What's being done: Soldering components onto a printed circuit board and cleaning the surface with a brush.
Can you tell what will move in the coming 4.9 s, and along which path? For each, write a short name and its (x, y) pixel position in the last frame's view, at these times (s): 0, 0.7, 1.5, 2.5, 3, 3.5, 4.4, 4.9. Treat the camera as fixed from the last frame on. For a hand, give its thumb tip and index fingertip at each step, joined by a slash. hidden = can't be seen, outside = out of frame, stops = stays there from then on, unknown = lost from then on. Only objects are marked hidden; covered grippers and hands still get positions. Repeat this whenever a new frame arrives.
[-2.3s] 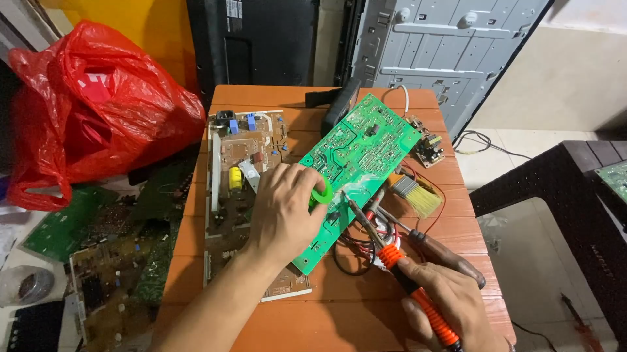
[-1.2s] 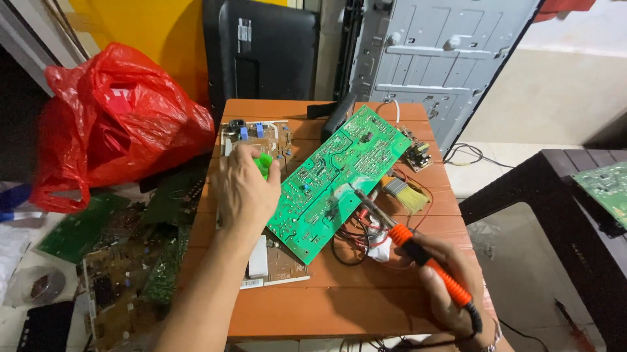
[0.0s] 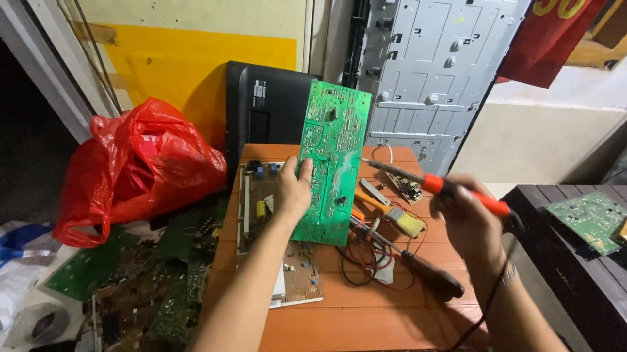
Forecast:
orange soldering iron: (446, 188) (412, 185) (410, 186) stops
right hand: (461, 195)/(448, 184) (425, 180)/(412, 181) (422, 182)/(409, 181) (417, 191)/(409, 181) (416, 195)/(410, 181) (419, 188)/(410, 181) stops

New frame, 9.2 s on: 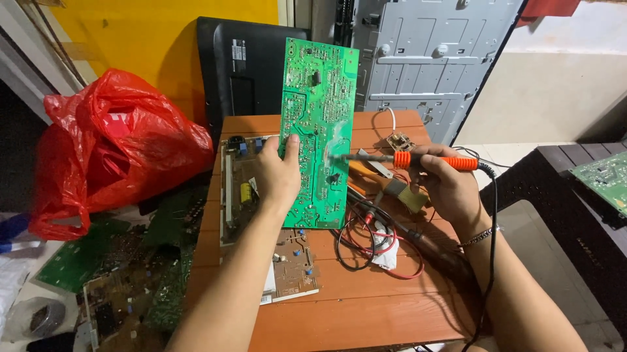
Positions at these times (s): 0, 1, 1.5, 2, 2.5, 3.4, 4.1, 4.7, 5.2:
long green circuit board: (317, 135) (319, 135) (319, 134) (318, 134) (319, 134) (319, 133) (318, 133) (318, 133) (302, 135)
orange soldering iron: (413, 160) (432, 149) (444, 148) (422, 164) (420, 164) (418, 161) (419, 161) (421, 164) (464, 138)
left hand: (295, 138)/(288, 143) (296, 137)/(289, 143) (295, 139)/(284, 139) (295, 138)/(288, 142) (296, 138)/(285, 141) (295, 137)/(290, 146) (294, 137)/(290, 143) (294, 137)/(288, 144) (280, 132)/(270, 139)
right hand: (425, 158)/(415, 148) (448, 146)/(433, 138) (467, 144)/(454, 141) (438, 168)/(428, 154) (436, 169)/(428, 156) (434, 167)/(426, 153) (435, 166)/(427, 153) (438, 167)/(428, 155) (481, 143)/(471, 134)

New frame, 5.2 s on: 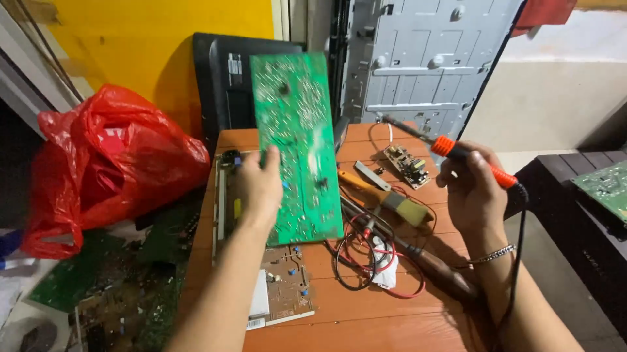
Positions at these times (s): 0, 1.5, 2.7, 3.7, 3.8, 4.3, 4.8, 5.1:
long green circuit board: (296, 150) (322, 177) stops
orange soldering iron: (457, 153) (428, 158) (403, 187) (428, 167) (424, 169) (419, 176) stops
green solder spool: hidden (317, 172) (359, 210) (301, 171) (302, 172) stops
left hand: (273, 148)/(264, 154) (326, 184)/(325, 155) (382, 228)/(361, 201) (312, 179)/(296, 164) stops
right hand: (474, 158)/(463, 149) (431, 171)/(420, 155) (394, 195)/(385, 184) (449, 161)/(431, 161) (443, 162)/(427, 164) (434, 167)/(425, 172) (429, 169)/(420, 176) (430, 169)/(417, 173)

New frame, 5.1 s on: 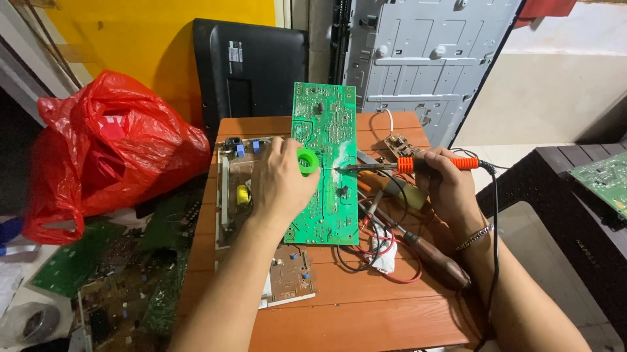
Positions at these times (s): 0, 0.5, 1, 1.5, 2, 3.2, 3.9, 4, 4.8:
right hand: (430, 156)/(417, 161) (427, 163)/(417, 162) (428, 170)/(417, 159) stops

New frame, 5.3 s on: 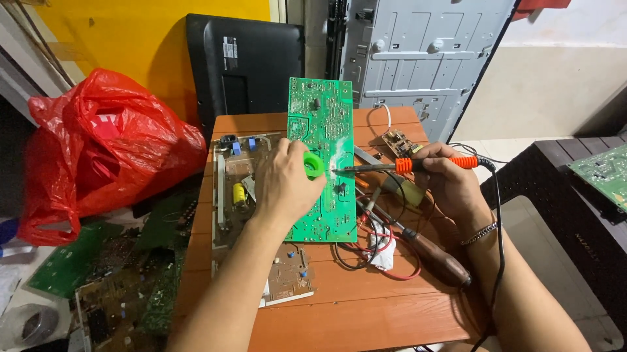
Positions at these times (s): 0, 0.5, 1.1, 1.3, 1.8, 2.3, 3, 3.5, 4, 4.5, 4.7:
green solder spool: (312, 165) (314, 165) (314, 166) (314, 166) (314, 165) (311, 159) (264, 149) hidden hidden hidden hidden
left hand: (317, 173)/(306, 159) (317, 173)/(306, 159) (317, 173)/(306, 160) (319, 173)/(307, 160) (320, 173)/(307, 159) (314, 164)/(305, 154) (275, 151)/(248, 137) (297, 160)/(285, 158) (307, 163)/(286, 163) stops
right hand: (428, 166)/(415, 157) (428, 165)/(416, 156) (429, 165)/(417, 155) (429, 166)/(417, 156) (427, 165)/(416, 156) (428, 165)/(417, 156) (440, 153)/(426, 147) (434, 151)/(420, 149) (426, 156)/(416, 154) (430, 158)/(419, 154) (430, 160)/(420, 157)

